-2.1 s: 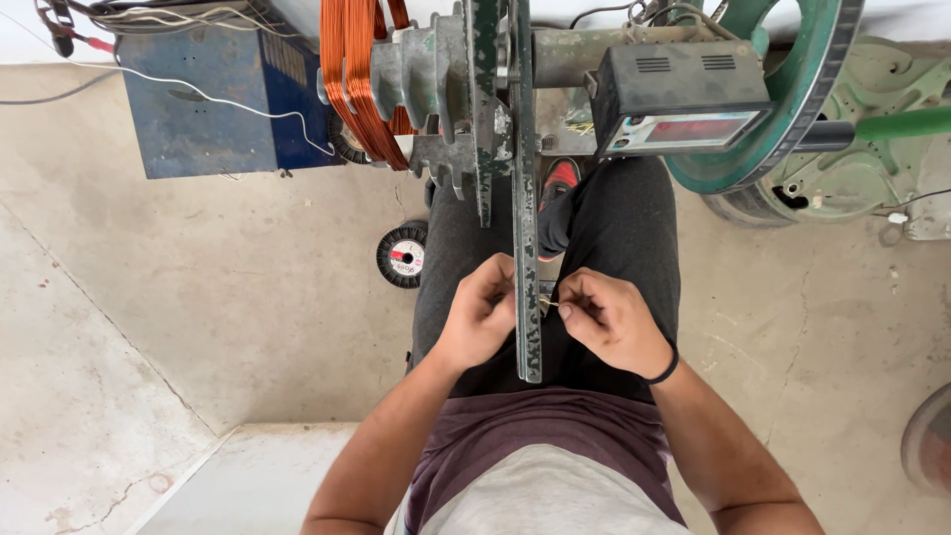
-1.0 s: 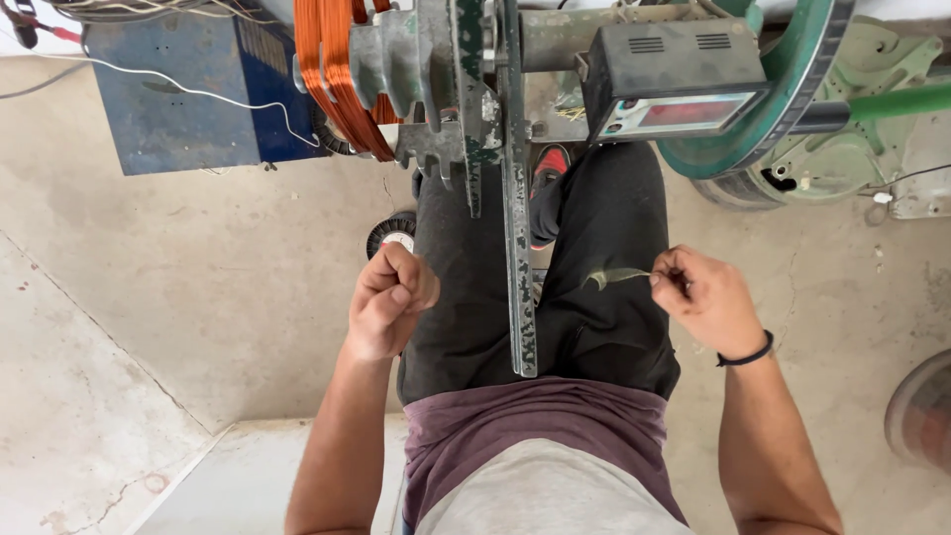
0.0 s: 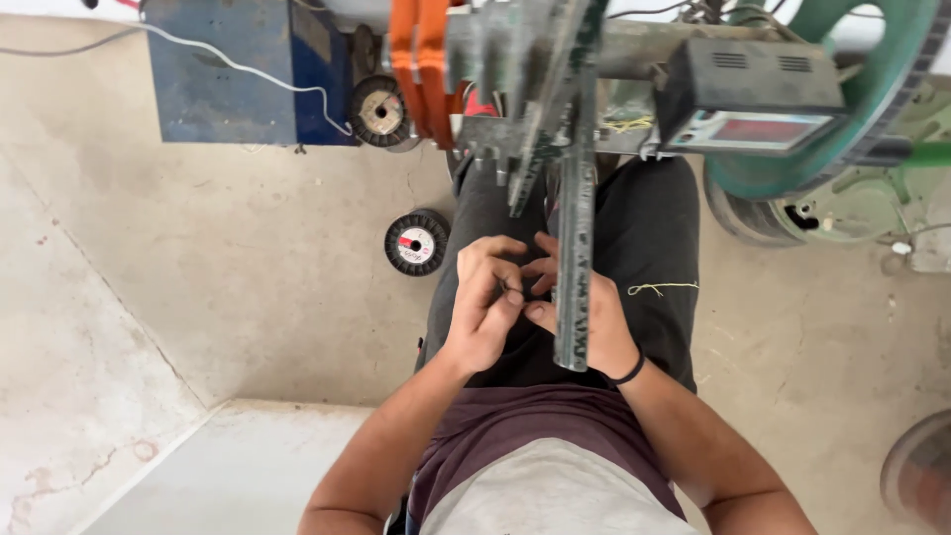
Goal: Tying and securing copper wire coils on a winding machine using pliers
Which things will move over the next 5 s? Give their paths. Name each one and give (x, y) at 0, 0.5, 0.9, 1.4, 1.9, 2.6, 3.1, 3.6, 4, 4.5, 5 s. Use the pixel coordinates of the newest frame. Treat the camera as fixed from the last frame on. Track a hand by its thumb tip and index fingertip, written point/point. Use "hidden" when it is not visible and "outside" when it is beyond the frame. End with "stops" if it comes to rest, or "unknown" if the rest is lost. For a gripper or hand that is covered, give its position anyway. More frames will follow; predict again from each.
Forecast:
short pale yellow string: hidden (491, 294) (462, 262) (466, 291) (439, 264) (382, 85) (382, 118) (382, 105) (410, 123) (390, 132) (410, 116)
left hand: (517, 292)/(517, 295) (458, 271)/(464, 272) (470, 281)/(465, 284) (392, 280)/(396, 277) (438, 275)/(439, 236) (369, 102)/(374, 95) (392, 86)/(366, 103) (392, 37)/(384, 92) (373, 114)/(382, 104) (368, 185)/(373, 189) (400, 171)/(422, 156)
right hand: (526, 306)/(542, 299) (515, 313)/(517, 318) (523, 307)/(522, 257) (493, 286)/(488, 298) (460, 280)/(469, 281) (603, 251)/(604, 260) (586, 303)/(589, 276) (397, 119)/(413, 132) (418, 134)/(450, 145) (445, 170)/(475, 174) (426, 170)/(432, 173)

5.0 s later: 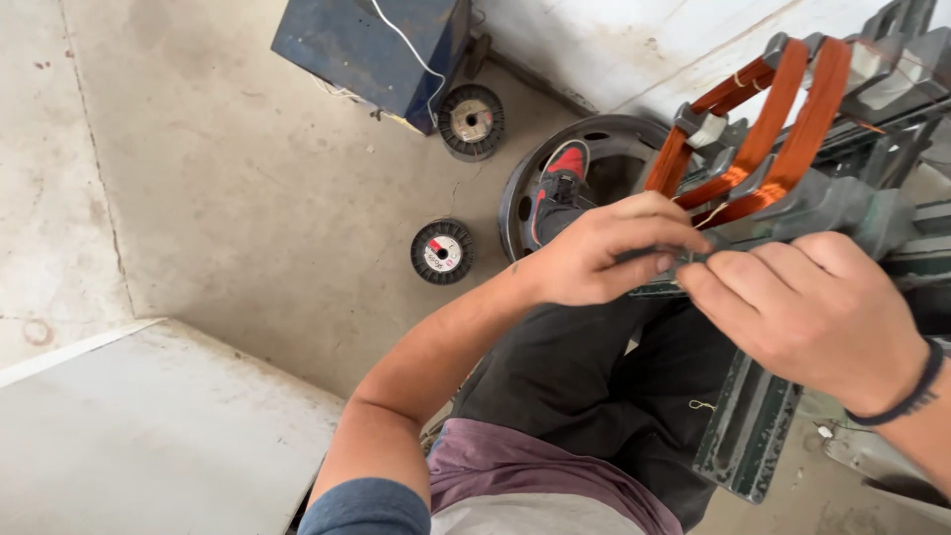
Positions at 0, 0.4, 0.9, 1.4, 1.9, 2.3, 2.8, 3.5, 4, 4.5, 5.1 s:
short pale yellow string: (712, 217) (640, 254) (666, 214) (677, 207) (688, 213) (696, 233) (690, 231) (688, 217) (686, 208) (687, 220) (679, 223)
left hand: (670, 255)/(699, 253) (653, 246)/(674, 245) (644, 227)/(660, 227) (643, 230)/(672, 243) (644, 180)/(650, 176) (680, 244)/(685, 211) (673, 241)/(670, 225) (668, 237)/(674, 224) (666, 237)/(690, 240) (676, 258)/(687, 237) (657, 231)/(658, 223)
right hand: (698, 266)/(698, 271) (706, 229)/(678, 205) (692, 194)/(716, 254) (714, 195)/(724, 255) (755, 257)/(748, 310) (724, 249)/(754, 306) (689, 272)/(717, 287) (719, 224)/(686, 192) (727, 209)/(734, 257) (713, 223)/(734, 267) (712, 219)/(728, 261)

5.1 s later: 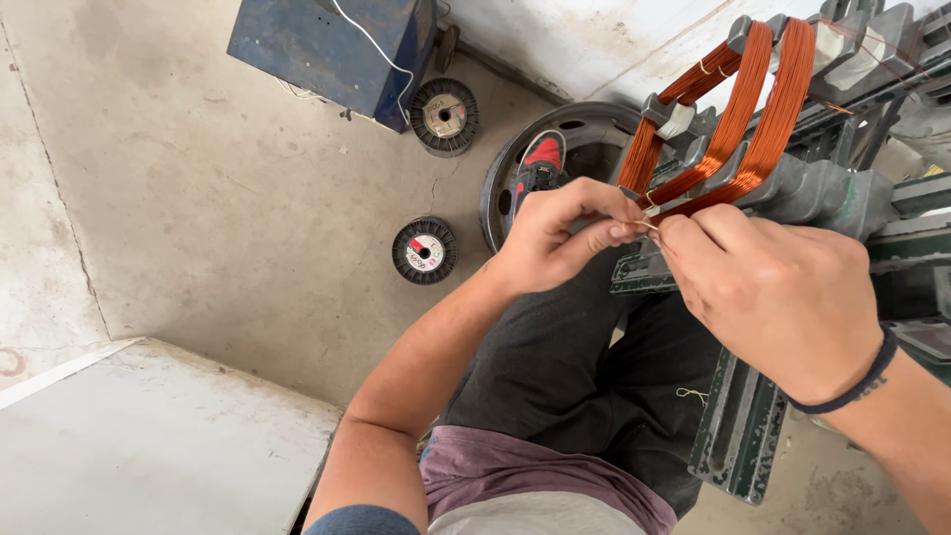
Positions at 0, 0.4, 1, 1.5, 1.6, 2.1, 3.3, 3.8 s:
pale yellow string with a looped end: (691, 394) (691, 394) (691, 394) (691, 394) (691, 394) (691, 394) hidden (612, 324)
left hand: (626, 229)/(627, 220) (621, 224)/(625, 221) (624, 241)/(623, 246) (607, 183)/(599, 186) (605, 167)/(596, 166) (624, 237)/(609, 203) (665, 389)/(669, 365) (515, 312)/(522, 305)
right hand: (681, 213)/(699, 256) (683, 224)/(689, 265) (667, 200)/(670, 227) (741, 251)/(736, 305) (744, 251)/(740, 305) (785, 412)/(799, 384) (679, 390)/(683, 399) (664, 336)/(666, 331)

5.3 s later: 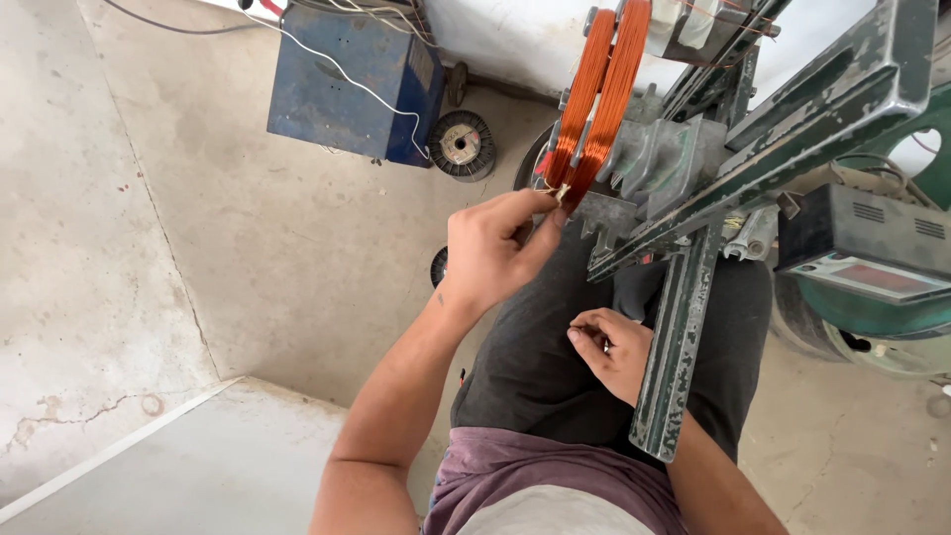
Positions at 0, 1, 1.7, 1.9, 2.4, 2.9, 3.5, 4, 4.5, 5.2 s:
pale yellow string with a looped end: (556, 199) hidden hidden hidden (521, 211) (562, 204) (560, 238) (548, 242) (541, 236) (545, 222)
left hand: (559, 211)/(558, 210) (572, 193)/(580, 185) (565, 188)/(541, 205) (563, 200)/(522, 211) (528, 154)/(508, 201) (530, 190)/(547, 176) (530, 253)/(539, 251) (549, 235)/(564, 227) (540, 231)/(556, 224) (532, 239)/(553, 233)
right hand: (570, 324)/(571, 323) (564, 368)/(564, 352) (584, 354)/(587, 335) (599, 281)/(610, 293) (581, 245)/(573, 246) (571, 218)/(605, 229) (593, 230)/(602, 230) (574, 204)/(548, 202) (567, 195)/(609, 240) (577, 200)/(614, 251)

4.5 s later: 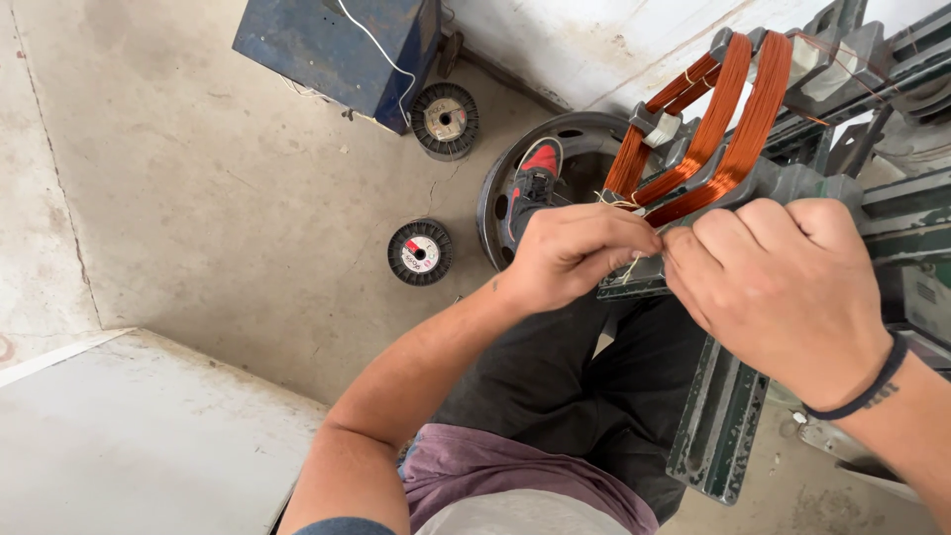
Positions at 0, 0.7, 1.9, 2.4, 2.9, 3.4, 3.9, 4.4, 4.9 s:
pale yellow string with a looped end: (639, 259) (649, 245) (665, 231) (650, 235) (635, 223) (658, 232) (648, 219) stops
left hand: (640, 253)/(655, 248) (633, 261)/(651, 257) (665, 257)/(676, 243) (642, 251)/(653, 243) (623, 255)/(642, 249) (627, 252)/(644, 245) (609, 224)/(595, 182) (600, 213)/(598, 197) (582, 280)/(586, 265)
right hand: (677, 222)/(715, 277) (691, 229)/(717, 289) (690, 242)/(709, 277) (677, 218)/(707, 273) (665, 202)/(660, 220) (711, 221)/(725, 277) (633, 369)/(660, 366) (684, 437)/(672, 419) (804, 305)/(820, 302)

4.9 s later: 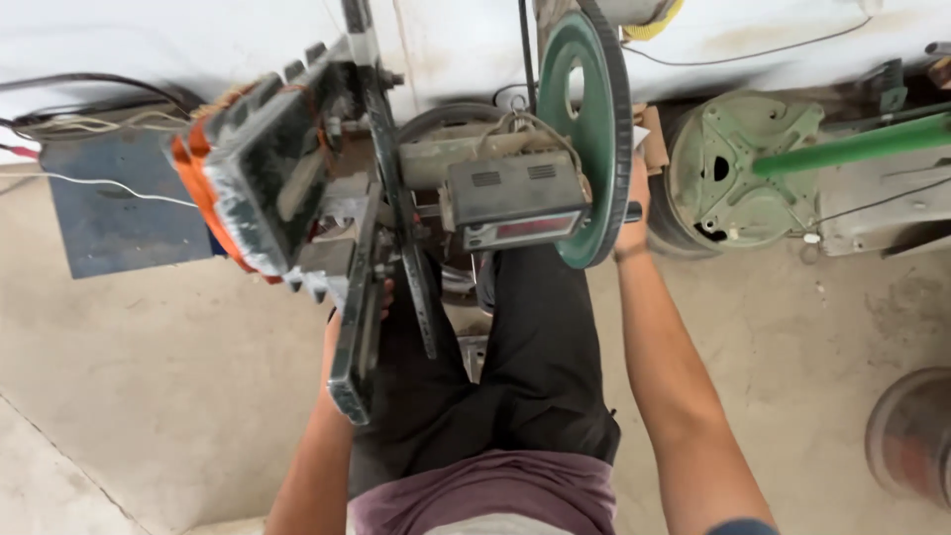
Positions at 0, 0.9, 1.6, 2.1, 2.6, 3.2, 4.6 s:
pale yellow string with a looped end: (274, 254) (274, 254) (264, 261) (267, 252) (263, 254) (250, 257) (249, 266)
short pale yellow string: (268, 246) (268, 246) (260, 256) (259, 251) (256, 252) (243, 253) (242, 259)
cutting pliers with dark blue handles: hidden (632, 289) (384, 310) (423, 325) (385, 319) (359, 307) (338, 288)
left hand: (370, 300)/(380, 282) (291, 277)/(242, 248) (273, 281)/(268, 276) (250, 265)/(247, 263) (238, 260)/(277, 282) (208, 248)/(268, 283) (207, 253)/(264, 307)
right hand: (598, 184)/(610, 172) (630, 283)/(604, 284) (376, 350)/(346, 317) (407, 358)/(390, 332) (381, 358)/(354, 330) (349, 344)/(330, 326) (327, 317)/(329, 317)

